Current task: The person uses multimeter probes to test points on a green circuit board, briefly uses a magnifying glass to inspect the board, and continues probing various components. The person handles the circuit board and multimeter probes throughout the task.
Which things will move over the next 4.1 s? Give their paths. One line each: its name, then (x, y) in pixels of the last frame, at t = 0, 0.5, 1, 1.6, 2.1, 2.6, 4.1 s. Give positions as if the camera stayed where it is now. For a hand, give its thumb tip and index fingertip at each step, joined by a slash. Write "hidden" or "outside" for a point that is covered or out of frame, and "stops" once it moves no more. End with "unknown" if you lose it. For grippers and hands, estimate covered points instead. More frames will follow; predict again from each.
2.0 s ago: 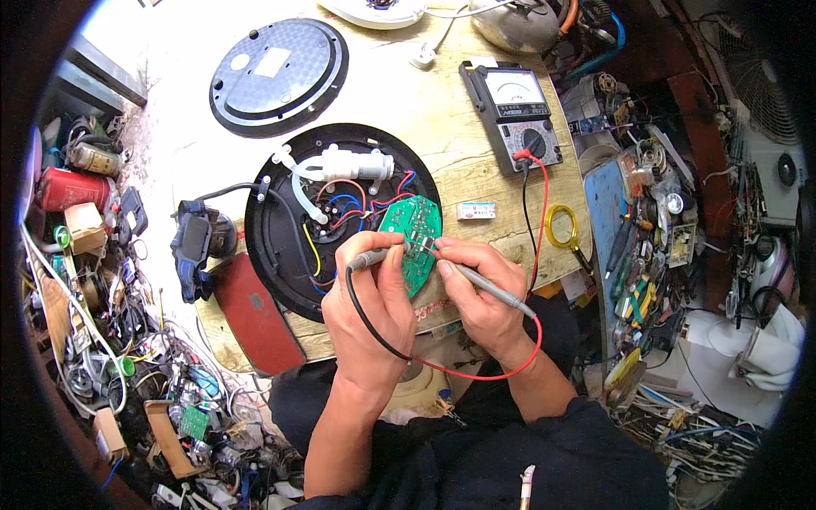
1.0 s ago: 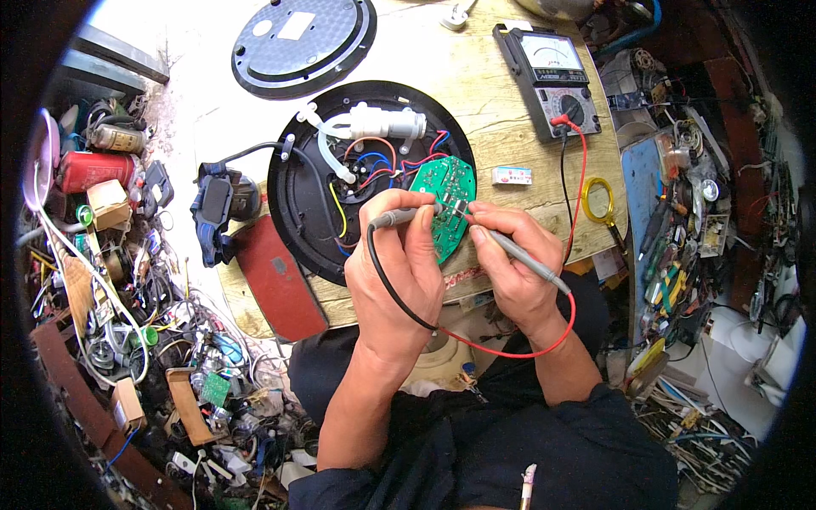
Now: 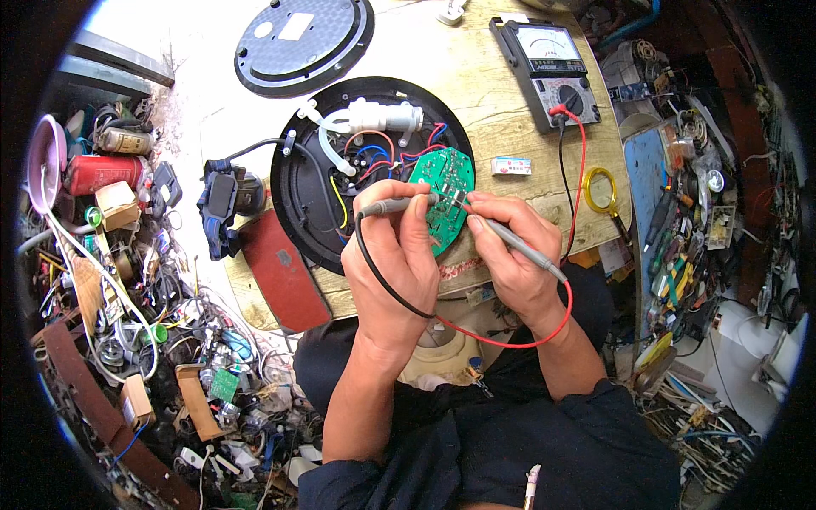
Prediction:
grey probe with black lead: (394, 205) (392, 203) (404, 208) (412, 205) (409, 196) (409, 197) (397, 175)
grey probe with red lead: (515, 241) (514, 240) (512, 245) (510, 243) (543, 233) (540, 188) (540, 188)
left hand: (415, 199)/(404, 189) (414, 197)/(403, 187) (421, 203)/(413, 189) (428, 208)/(422, 192) (426, 197)/(418, 185) (418, 194)/(414, 186) (420, 174)/(410, 168)
right hand: (475, 222)/(476, 205) (474, 221)/(476, 204) (472, 224)/(474, 207) (471, 223)/(475, 208) (545, 213)/(538, 179) (570, 483)/(526, 447) (638, 194)/(641, 183)

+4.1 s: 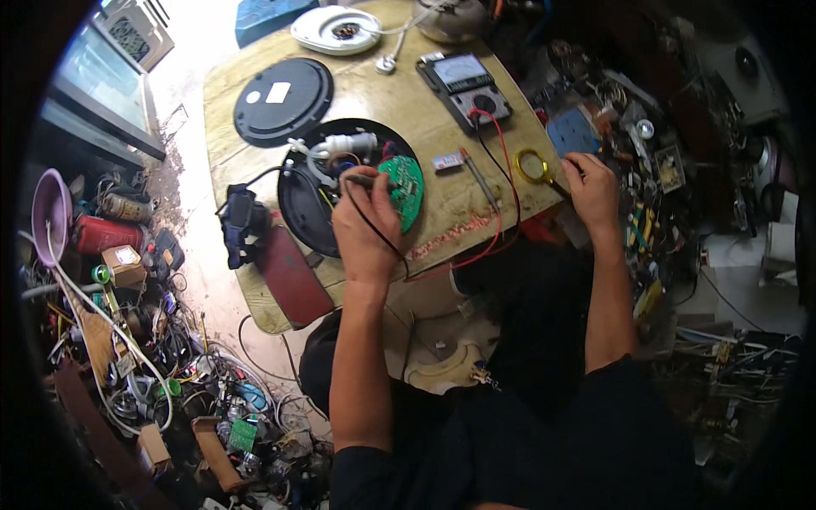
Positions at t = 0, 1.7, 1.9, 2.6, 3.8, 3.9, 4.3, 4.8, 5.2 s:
grey probe with black lead: (367, 181) (357, 191) (357, 190) (355, 190) stops
gold-rimmed magnifying glass: (533, 167) (419, 201) stops
left hand: (382, 177)/(376, 175) (373, 182)/(364, 179) (372, 181)/(362, 178) stops
right hand: (565, 160)/(568, 152) (451, 226)/(455, 200) stops

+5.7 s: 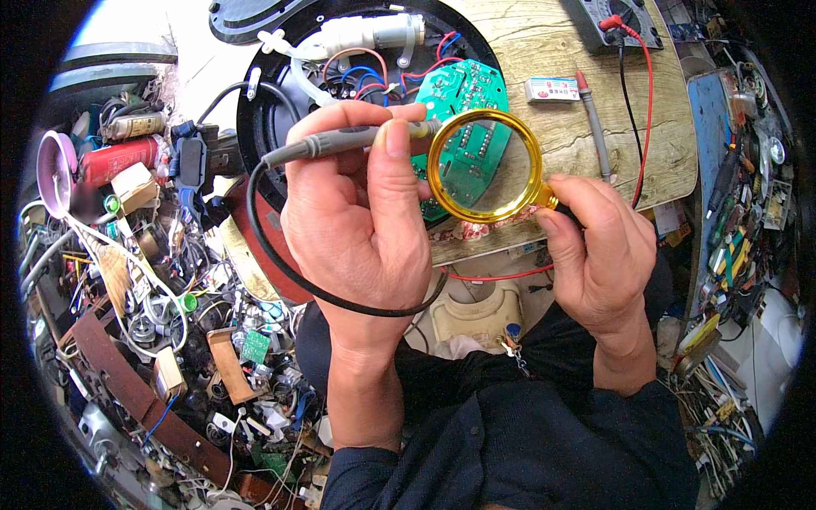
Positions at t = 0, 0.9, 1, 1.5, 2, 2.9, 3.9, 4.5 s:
grey probe with black lead: (351, 139) (376, 127) stops
grey probe with red lead: (594, 124) (594, 124) (594, 124) (594, 124) (592, 137) (574, 211) (564, 197) (565, 197)
gold-rimmed magnifying glass: (485, 166) (692, 125) (678, 131) stops
small white printed box: (552, 89) (552, 89) (552, 89) (552, 89) (537, 94) stops
left hand: (394, 122)/(373, 107) (409, 121)/(396, 110) (410, 119)/(400, 110) (411, 115)/(401, 109) (411, 116)/(400, 111) (415, 116)/(401, 108) stops
right hand: (536, 216)/(554, 181) (705, 170)/(706, 161) (698, 167)/(700, 161) (666, 156)/(676, 144) (591, 144)/(576, 110) (546, 200)/(546, 170) (527, 186)/(527, 156) (527, 186)/(528, 158)

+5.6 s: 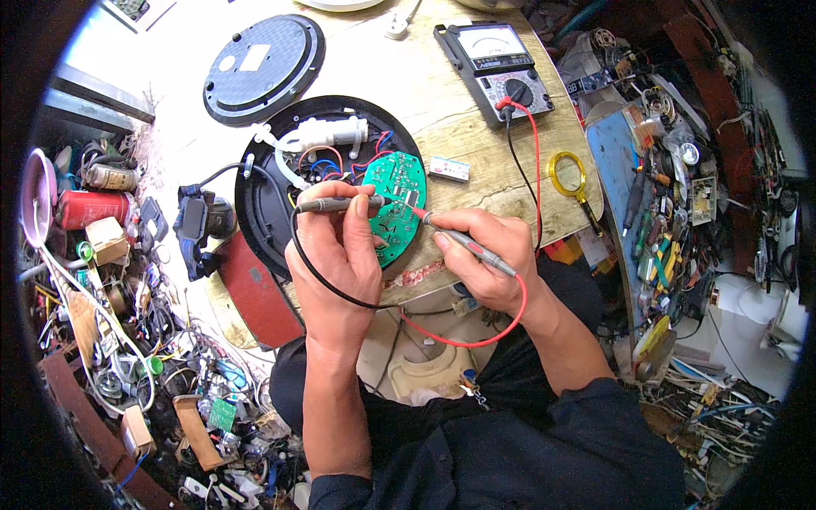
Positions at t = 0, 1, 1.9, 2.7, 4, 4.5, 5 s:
grey probe with red lead: (465, 241) (543, 86) (536, 203) (477, 239) (475, 238) stops
right hand: (441, 241)/(438, 220) (513, 104)/(523, 87) (526, 210)/(502, 141) (449, 230)/(452, 218) (447, 231)/(450, 219) (449, 231)/(451, 220) (443, 237)/(444, 225)

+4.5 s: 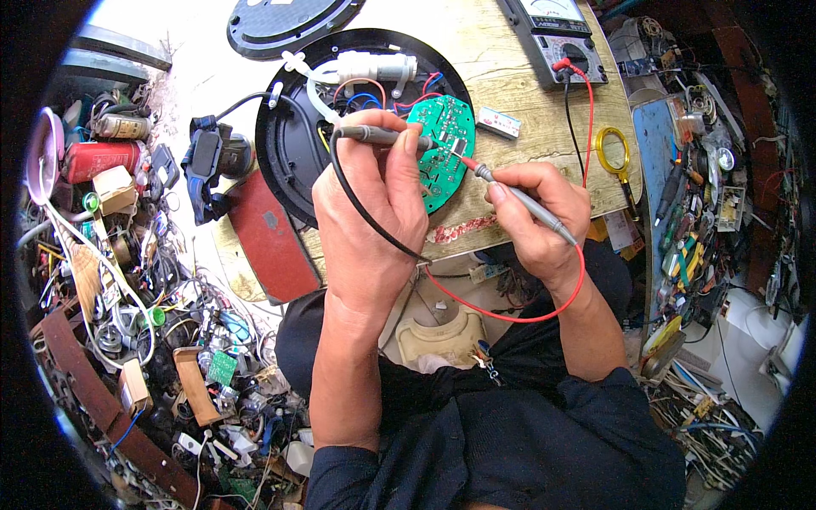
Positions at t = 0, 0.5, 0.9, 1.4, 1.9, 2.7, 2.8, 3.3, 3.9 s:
grey probe with red lead: (523, 199) (518, 201) (516, 200) (513, 198) (514, 199) (600, 68) (599, 69) (642, 117) (523, 199)

